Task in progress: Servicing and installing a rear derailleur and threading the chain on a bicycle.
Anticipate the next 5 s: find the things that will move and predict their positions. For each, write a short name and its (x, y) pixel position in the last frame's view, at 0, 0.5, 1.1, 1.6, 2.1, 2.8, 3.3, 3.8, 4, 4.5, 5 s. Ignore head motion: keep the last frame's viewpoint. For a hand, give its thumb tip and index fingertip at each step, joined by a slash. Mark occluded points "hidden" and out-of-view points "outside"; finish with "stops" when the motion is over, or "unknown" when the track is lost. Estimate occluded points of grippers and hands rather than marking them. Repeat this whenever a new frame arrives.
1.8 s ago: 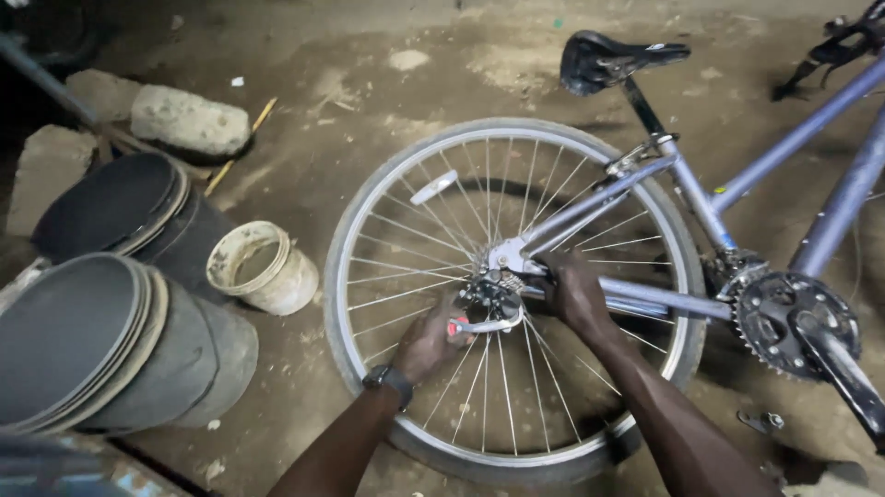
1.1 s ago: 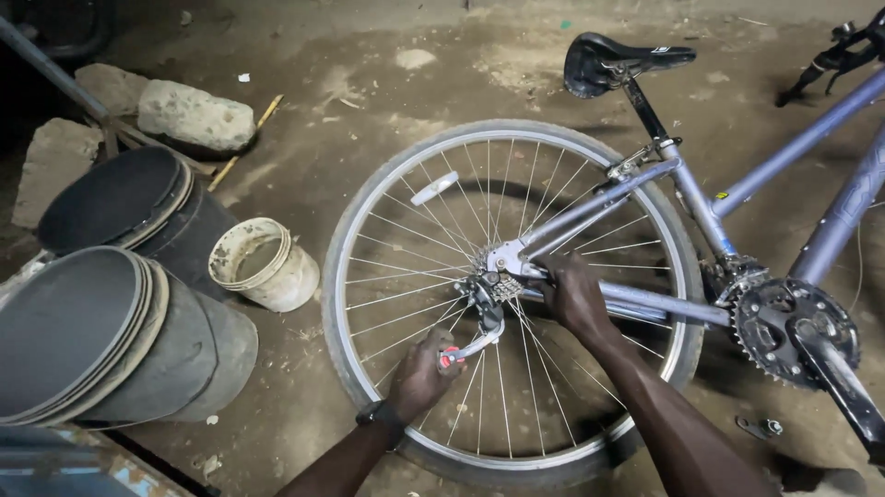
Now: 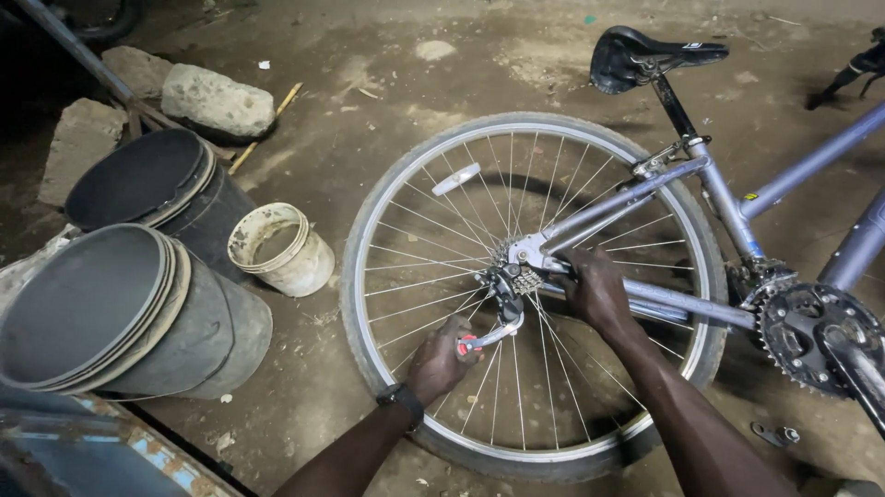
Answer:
left hand: (477, 357)/(467, 330) (479, 349)/(473, 331) (481, 322)/(476, 306) (469, 364)/(464, 341) (464, 355)/(454, 313) (454, 337)/(453, 310) (458, 333)/(459, 302) (486, 315)/(492, 272) (487, 300)/(488, 276) stops

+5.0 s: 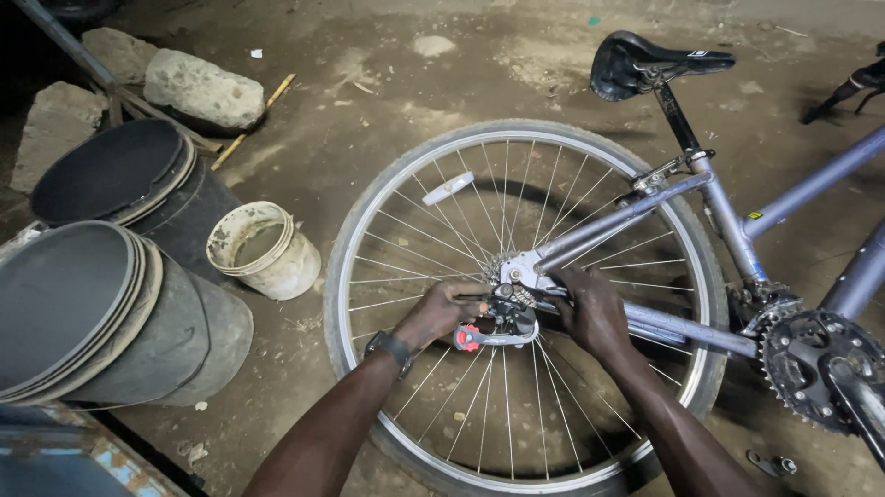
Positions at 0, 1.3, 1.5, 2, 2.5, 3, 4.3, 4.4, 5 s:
left hand: (488, 312)/(485, 289) (485, 307)/(489, 284) (484, 303)/(489, 282) (489, 292)/(505, 276) (487, 298)/(496, 281) stops
right hand: (549, 303)/(552, 280) (549, 303)/(554, 281) (552, 301)/(556, 279) (538, 286)/(534, 274) (528, 286)/(526, 280) (524, 293)/(520, 288) (519, 285)/(512, 280) (521, 281)/(514, 278) (519, 289)/(518, 287)

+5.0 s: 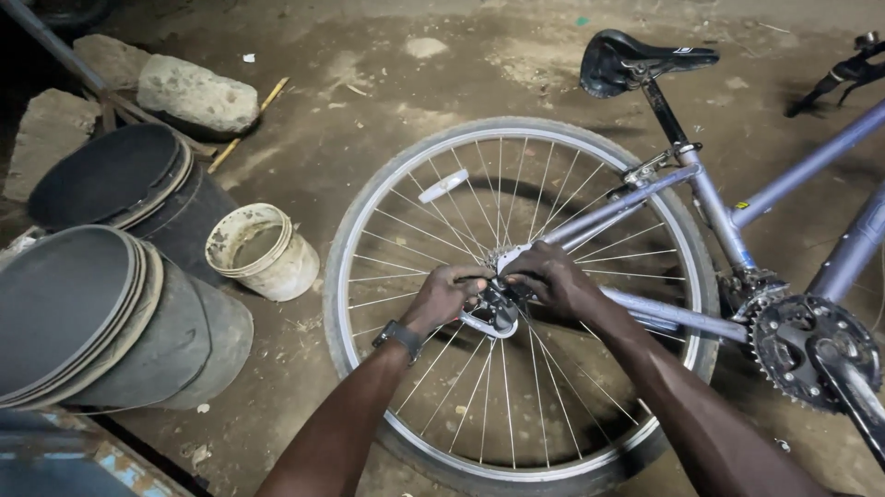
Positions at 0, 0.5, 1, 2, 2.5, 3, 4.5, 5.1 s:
small dark hex key: (512, 284) (510, 283) (510, 279) (507, 280) (516, 279) (506, 277) (508, 285) (528, 315)
right hand: (510, 282)/(509, 281) (510, 282)/(503, 277) (518, 283)/(509, 273) (513, 284)/(499, 274) (514, 273)/(506, 270) (518, 265)/(499, 271) (512, 291)/(509, 280) (507, 329)/(513, 313)

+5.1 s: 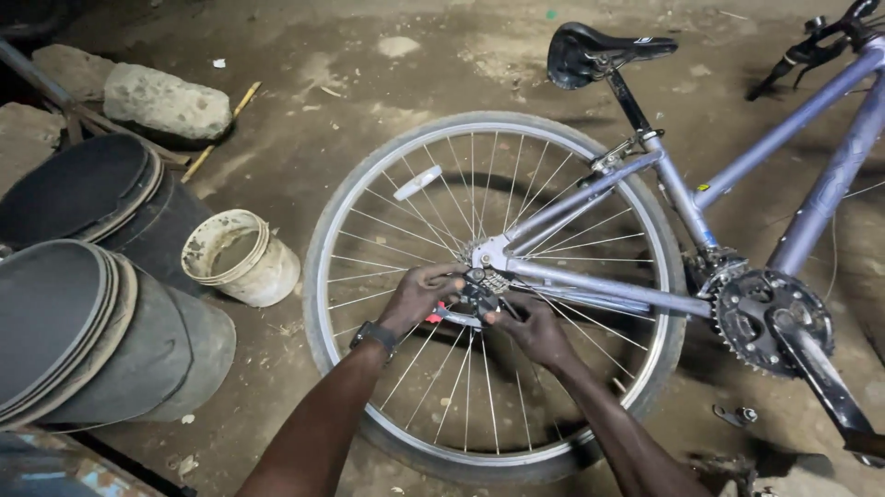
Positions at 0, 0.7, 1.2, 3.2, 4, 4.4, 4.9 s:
rear derailleur with red pulley: (473, 302) (467, 300) (476, 289) (486, 299) stops
left hand: (462, 286)/(462, 267) (459, 284)/(463, 268) (467, 272)/(458, 267) (476, 361)/(463, 342) (525, 314)/(470, 280) (513, 307)/(467, 277) (513, 313)/(466, 282)
right hand: (488, 321)/(495, 306) (472, 325)/(482, 318) (491, 308)/(494, 298) (549, 289)/(548, 270) (553, 295)/(561, 274) stops

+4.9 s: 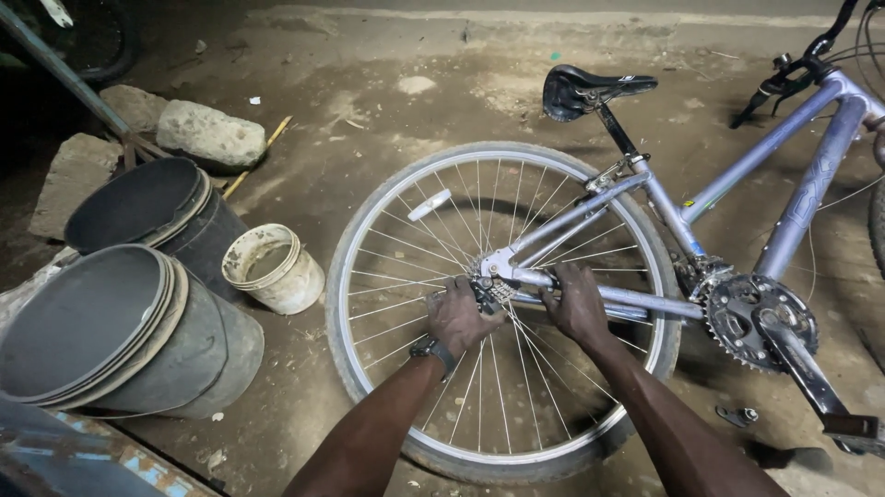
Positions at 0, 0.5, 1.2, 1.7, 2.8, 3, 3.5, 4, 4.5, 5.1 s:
small dark hex key: hidden hidden hidden (515, 282) hidden hidden hidden hidden hidden (491, 287)
left hand: (505, 310)/(464, 285) (502, 311)/(465, 283) (502, 314)/(464, 278) (502, 310)/(466, 278) (496, 317)/(468, 282) (491, 316)/(467, 280) (496, 317)/(468, 278) (487, 319)/(468, 281) (484, 315)/(468, 281) (499, 316)/(468, 279)
right hand: (543, 294)/(551, 279) (542, 294)/(550, 278) (541, 292)/(550, 277) (510, 277)/(508, 273) (488, 287)/(484, 286) (492, 286)/(493, 289) (502, 288)/(501, 285) (488, 291)/(498, 289) (494, 292)/(491, 278) (496, 291)/(493, 281)

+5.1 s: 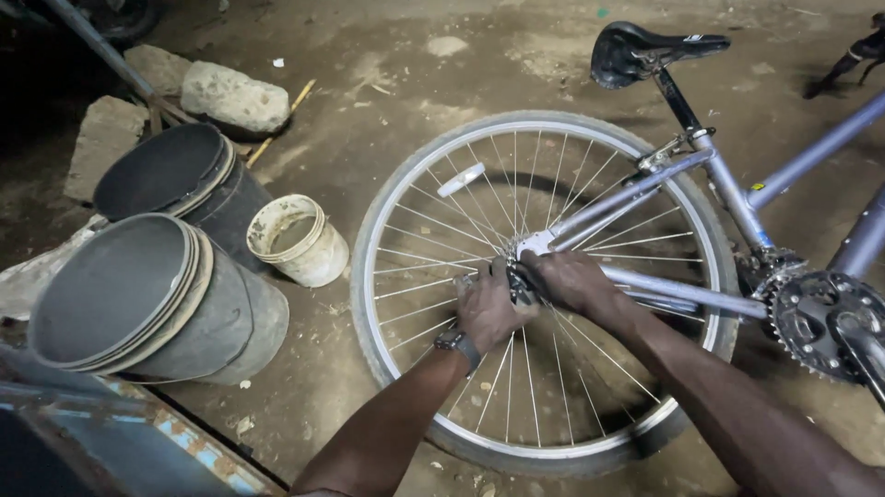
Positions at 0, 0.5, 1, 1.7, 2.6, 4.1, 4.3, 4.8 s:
left hand: (535, 305)/(501, 264) (523, 292)/(497, 267) (524, 305)/(502, 261) (530, 305)/(500, 266) (519, 297)/(499, 270) (537, 303)/(505, 259) stops

